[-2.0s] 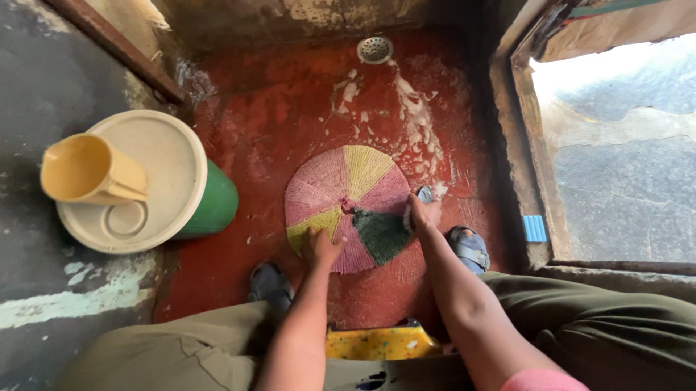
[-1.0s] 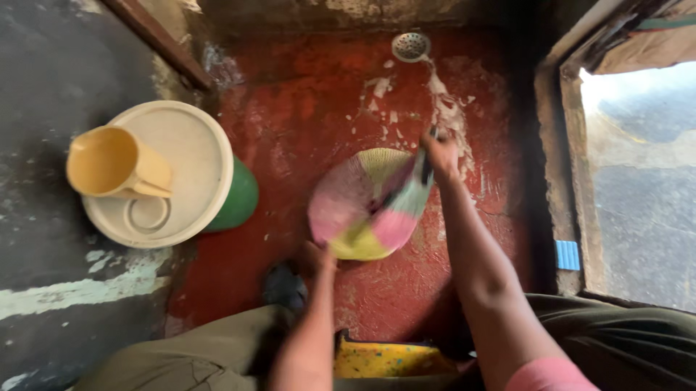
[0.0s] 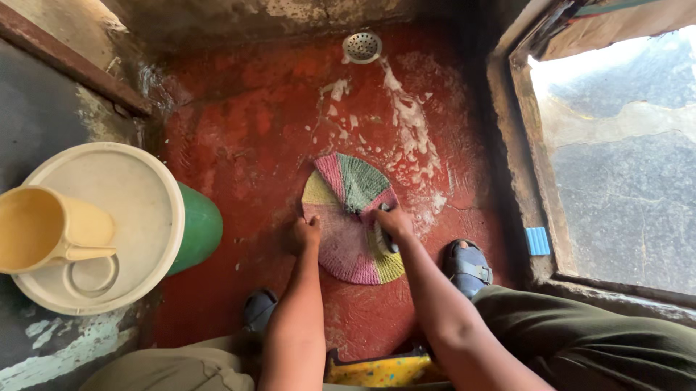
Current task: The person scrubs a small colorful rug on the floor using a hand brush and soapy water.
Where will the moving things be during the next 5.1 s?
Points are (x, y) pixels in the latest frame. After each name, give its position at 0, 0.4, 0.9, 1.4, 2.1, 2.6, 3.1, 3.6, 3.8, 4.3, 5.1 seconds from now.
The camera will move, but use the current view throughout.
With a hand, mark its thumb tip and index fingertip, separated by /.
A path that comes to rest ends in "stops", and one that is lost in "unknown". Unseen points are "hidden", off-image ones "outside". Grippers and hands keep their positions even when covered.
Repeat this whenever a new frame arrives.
round multicolored woven rug: (353, 217) (342, 204) (322, 194) (323, 192) (335, 187) (338, 184) (342, 164) (343, 223) stops
dark hand scrub brush: (387, 228) (407, 196) (393, 219) (350, 246) (396, 203) (447, 180) (464, 170) (402, 254) (413, 233) (405, 220) (336, 262)
left hand: (318, 218)/(308, 226) (286, 207)/(283, 206) (289, 239)/(292, 244) (304, 229)/(312, 232) (288, 196)/(295, 200) (254, 154)/(260, 162) (268, 158)/(274, 168) (304, 250)/(314, 260) (308, 241)/(308, 249) (346, 249)/(345, 248) (314, 260)/(311, 241)
right hand: (373, 213)/(393, 215) (399, 167)/(401, 171) (391, 193)/(385, 204) (357, 224)/(339, 229) (394, 179)/(386, 180) (464, 151)/(436, 147) (484, 150)/(448, 127) (401, 227)/(394, 239) (414, 208)/(409, 217) (407, 204)/(401, 208) (330, 281)/(328, 249)

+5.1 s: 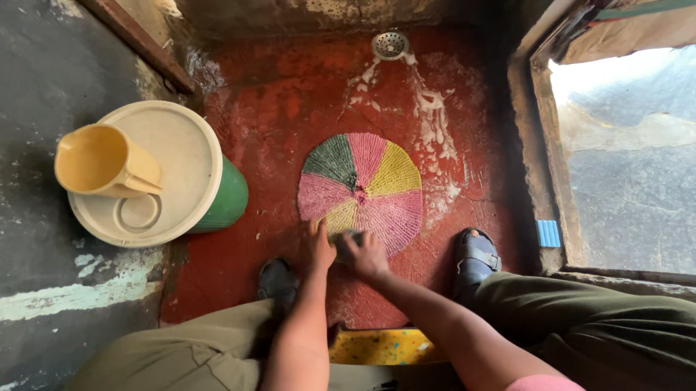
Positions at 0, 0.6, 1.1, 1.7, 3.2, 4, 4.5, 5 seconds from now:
dark hand scrub brush: (350, 243) (435, 221) (407, 213) (363, 219) (353, 200) (357, 177) (349, 180) (413, 156)
left hand: (329, 241)/(328, 223) (332, 235)/(334, 220) (333, 238)/(325, 219) (332, 230)/(326, 216) (336, 231)/(327, 221) (338, 238)/(329, 228) stops
right hand: (343, 260)/(344, 230) (419, 226)/(435, 209) (403, 207)/(405, 210) (362, 231)/(358, 213) (354, 199)/(347, 187) (355, 186)/(356, 173) (346, 182)/(347, 185) (397, 166)/(403, 147)

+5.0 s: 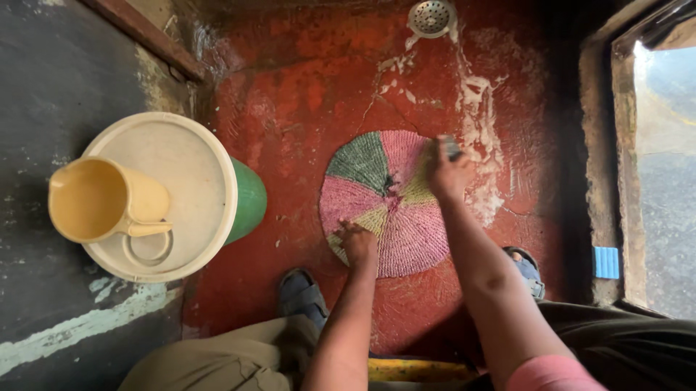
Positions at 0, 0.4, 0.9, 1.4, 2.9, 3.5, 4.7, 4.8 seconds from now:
dark hand scrub brush: (447, 151) (383, 162) (400, 138) (305, 190) (437, 184) (484, 161) (430, 160) (466, 152)
left hand: (361, 235)/(350, 224) (363, 234)/(352, 221) (368, 236)/(356, 220) (369, 234)/(358, 222) (368, 252)/(347, 221) (357, 236)/(346, 219) stops
right hand: (427, 161)/(436, 139) (377, 161)/(385, 169) (388, 149)/(399, 133) (312, 202)/(297, 181) (429, 183)/(438, 188) (461, 166)/(477, 146) (413, 163)/(422, 155) (447, 155)/(459, 137)

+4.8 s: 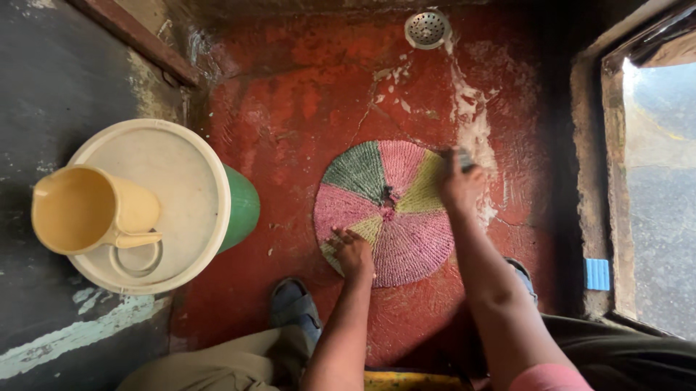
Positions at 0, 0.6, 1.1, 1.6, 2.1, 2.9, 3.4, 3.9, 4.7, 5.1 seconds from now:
dark hand scrub brush: (460, 162) (351, 177) (325, 191) (356, 178) (334, 240) (415, 210) (383, 242) (370, 273) (356, 292) (426, 216)
left hand: (354, 242)/(344, 228) (358, 243)/(346, 232) (361, 245)/(353, 234) (331, 236)/(326, 229) (303, 216)/(300, 210) (347, 224)/(332, 213) (352, 227)/(335, 213) (355, 233)/(340, 215) (351, 231)/(334, 213) (347, 228)/(331, 214)
right hand: (441, 165)/(454, 147) (362, 190)/(345, 176) (328, 205)/(318, 190) (345, 190)/(344, 165) (334, 251)/(335, 240) (405, 232)/(405, 203) (380, 254)/(377, 244) (379, 288)/(364, 270) (366, 300)/(345, 294) (413, 236)/(413, 206)

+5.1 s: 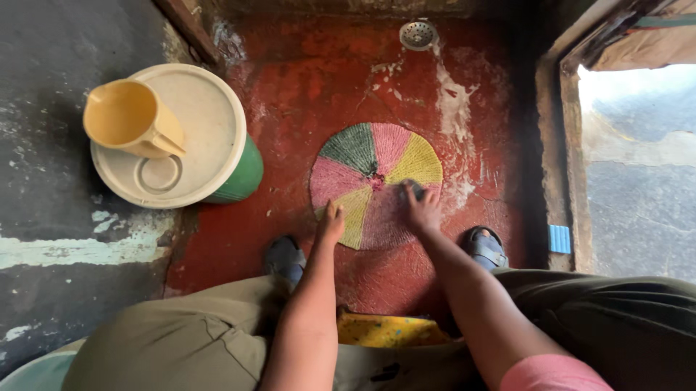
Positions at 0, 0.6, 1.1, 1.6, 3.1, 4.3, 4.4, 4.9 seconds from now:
dark hand scrub brush: (413, 192) (360, 234) (404, 209) (448, 204) (457, 182) (415, 162) (448, 159) (365, 160)
left hand: (342, 203)/(329, 194) (345, 210)/(333, 199) (353, 229)/(338, 205) (343, 224)/(339, 209) (374, 225)/(350, 201) (376, 199)/(374, 185) (377, 202)/(376, 185) (373, 207)/(363, 186)
right hand: (401, 211)/(402, 184) (362, 250)/(353, 232) (402, 212)/(404, 212) (437, 210)/(447, 191) (446, 171)/(453, 189) (406, 172)/(410, 154) (432, 165)/(447, 148) (362, 176)/(358, 158)

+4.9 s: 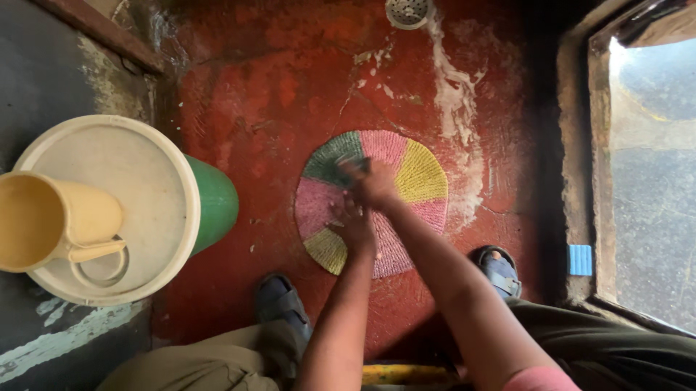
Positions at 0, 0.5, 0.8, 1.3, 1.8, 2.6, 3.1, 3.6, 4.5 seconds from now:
dark hand scrub brush: (356, 167) (331, 188) (368, 141) (312, 172) (392, 119) (347, 158) (296, 228) (314, 249) (357, 244)
left hand: (368, 215)/(355, 193) (372, 212)/(350, 195) (367, 218)/(362, 196) (380, 228)/(352, 199) (388, 253)/(355, 199) (342, 238)/(332, 223) (290, 240)/(281, 234) (279, 243)/(274, 240) (297, 241)/(292, 238)
right hand: (353, 186)/(347, 165) (340, 195)/(329, 186) (363, 151)/(370, 137) (317, 188)/(309, 172) (377, 136)/(384, 112) (331, 166)/(350, 156) (307, 237)/(300, 222) (321, 262)/(317, 242) (356, 260)/(355, 241)

